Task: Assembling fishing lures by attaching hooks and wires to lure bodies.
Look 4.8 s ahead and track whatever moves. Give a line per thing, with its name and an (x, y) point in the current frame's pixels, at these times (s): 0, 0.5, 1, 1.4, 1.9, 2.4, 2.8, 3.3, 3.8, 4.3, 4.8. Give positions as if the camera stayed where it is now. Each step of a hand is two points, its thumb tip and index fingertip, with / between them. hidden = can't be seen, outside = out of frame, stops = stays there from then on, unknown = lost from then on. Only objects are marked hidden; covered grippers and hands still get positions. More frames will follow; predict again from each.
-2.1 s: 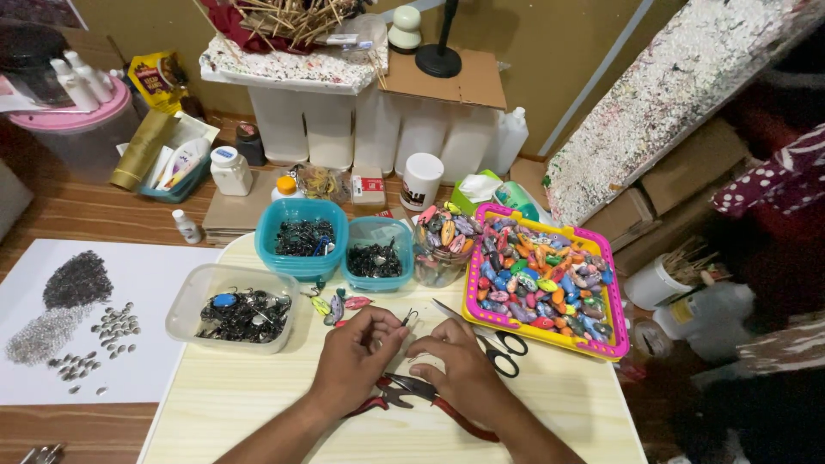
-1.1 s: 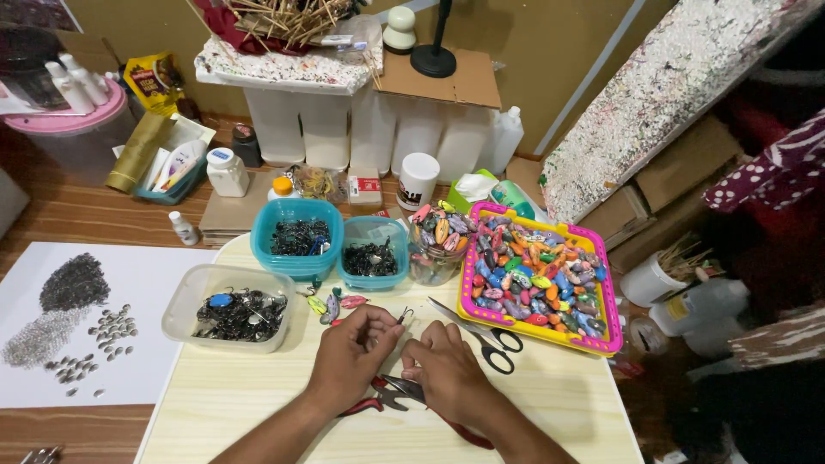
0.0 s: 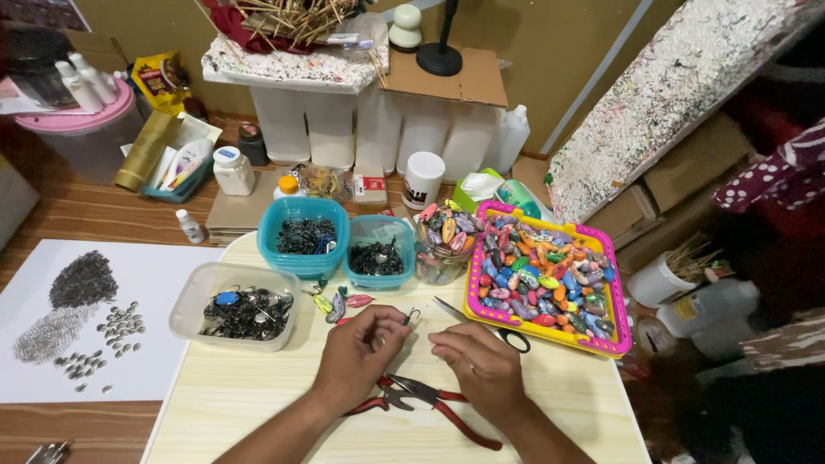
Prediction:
metal fishing hook assembly: (412, 317) (414, 327) (410, 337) (404, 341) (402, 353) stops
right hand: (436, 351)/(433, 337) (441, 351)/(439, 341) (454, 345)/(447, 331) (460, 364)/(454, 354) (452, 391)/(441, 380) (451, 392)/(442, 383) (450, 387)/(441, 380) (451, 387)/(443, 379) (452, 387)/(443, 380) (450, 387)/(442, 381) (445, 388)/(440, 380)

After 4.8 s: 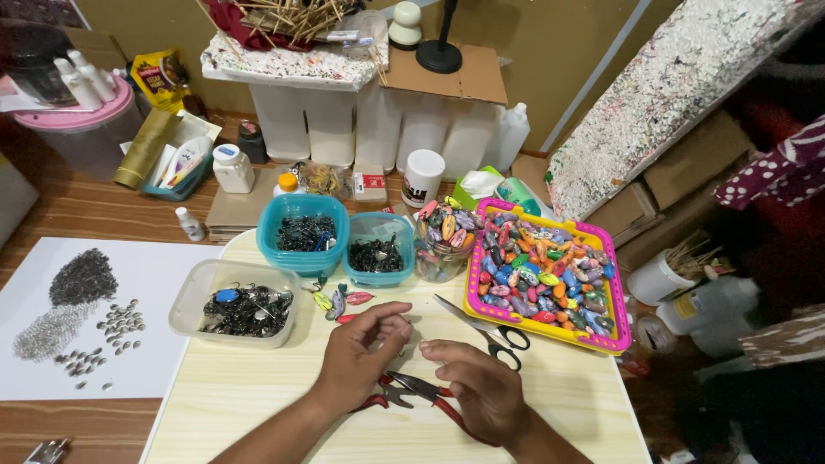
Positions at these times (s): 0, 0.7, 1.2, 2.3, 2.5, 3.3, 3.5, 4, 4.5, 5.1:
thin metal wire: hidden hidden (427, 341) (429, 348) (429, 345) (425, 331) (432, 335) (435, 316) stops
left hand: (406, 339)/(410, 309) (425, 374)/(428, 329) (418, 353)/(421, 336) (424, 358)/(432, 353) (423, 354)/(427, 355) (398, 326)/(409, 331) (396, 323)/(408, 326) (397, 323)/(406, 317) stops
right hand: (445, 386)/(441, 378) (434, 372)/(420, 357) (436, 352)/(436, 338) (439, 360)/(437, 346) (438, 358)/(436, 343) (441, 347)/(444, 335) (442, 348)/(444, 332) (451, 343)/(455, 332) (533, 296)/(537, 290) (588, 320)/(588, 307)

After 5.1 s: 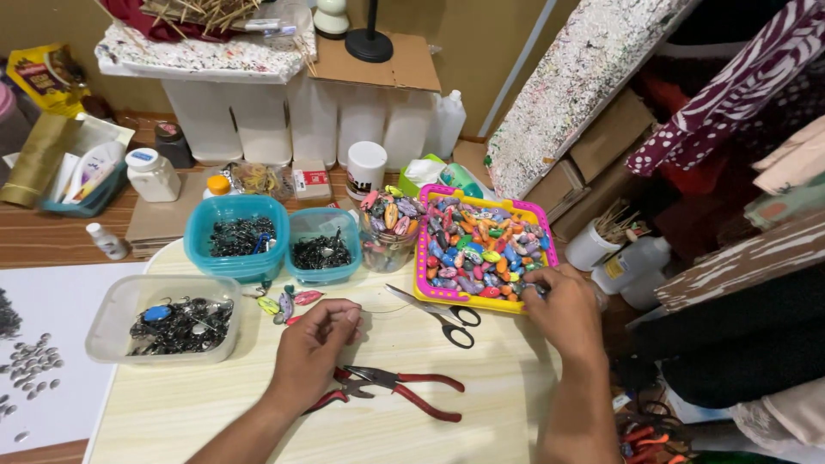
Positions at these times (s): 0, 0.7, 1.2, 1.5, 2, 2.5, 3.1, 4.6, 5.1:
orange lure body: hidden hidden hidden hidden hidden hidden (471, 226) (365, 315) (373, 314)
right hand: (530, 295)/(529, 282) (472, 281)/(474, 266) (510, 271)/(507, 259) (463, 302)/(481, 274) (482, 248)/(482, 228) (466, 224)/(467, 206) (472, 241)/(485, 211) (377, 326)/(370, 311) (379, 325)/(381, 302)

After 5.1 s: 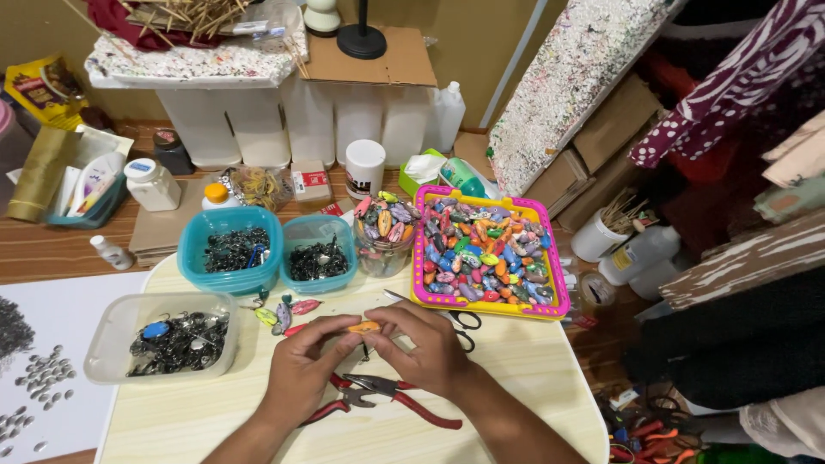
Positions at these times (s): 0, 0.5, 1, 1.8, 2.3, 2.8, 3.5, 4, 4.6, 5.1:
right hand: (369, 340)/(370, 316) (376, 337)/(374, 328) (379, 336)/(378, 329) (430, 283)/(437, 254) (468, 256)/(474, 247) (493, 244)/(496, 239) (434, 296)/(443, 287) (474, 268)/(473, 258) (433, 275)/(435, 238) (442, 270)/(438, 249)

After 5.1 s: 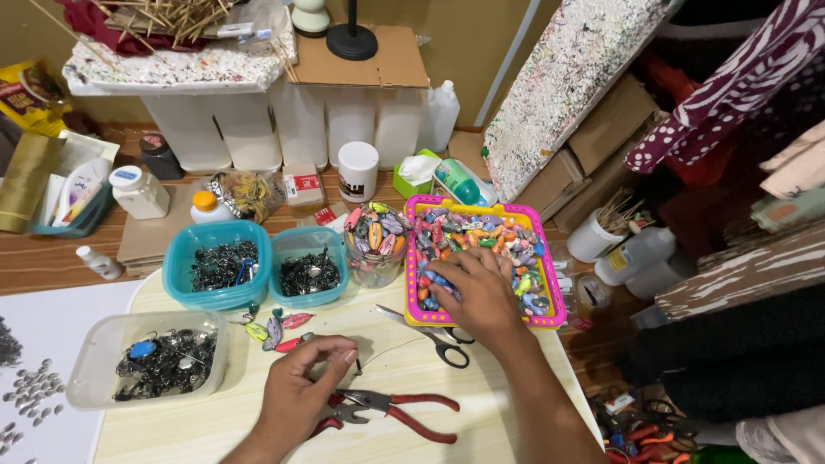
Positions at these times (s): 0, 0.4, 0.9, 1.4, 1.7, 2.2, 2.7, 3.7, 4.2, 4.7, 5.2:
gray-blue lure body: hidden (459, 260) (523, 236) (537, 245) (490, 234) (484, 244) (480, 251) hidden hidden hidden hidden
right hand: (432, 289)/(428, 268) (455, 269)/(458, 254) (523, 242)/(523, 225) (529, 242)/(532, 233) (495, 246)/(494, 230) (494, 261)/(491, 237) (479, 276)/(483, 250) (477, 266)/(484, 255) (478, 267)/(475, 255) (418, 305)/(426, 270) (453, 276)/(445, 261)

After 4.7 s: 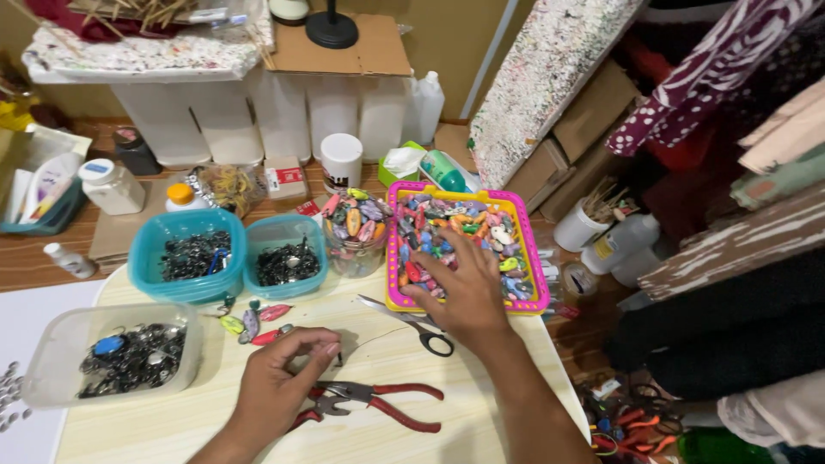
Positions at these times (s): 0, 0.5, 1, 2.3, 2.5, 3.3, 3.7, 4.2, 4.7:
red-pink lure body: hidden hidden hidden hidden hidden hidden (452, 245) (339, 342) (331, 346)
left hand: (332, 354)/(339, 342) (334, 355)/(341, 341) (336, 352)/(344, 341) (336, 356)/(343, 341) (336, 355)/(344, 341) (336, 356)/(344, 342) (336, 358)/(343, 343) (325, 358)/(327, 317) (314, 353)/(327, 330)
right hand: (404, 291)/(412, 256) (439, 262)/(431, 247) (482, 237)/(485, 224) (416, 273)/(427, 254) (428, 264)/(435, 254) (425, 276)/(430, 257) (450, 260)/(460, 243) (349, 359)/(341, 340) (337, 374)/(329, 350)

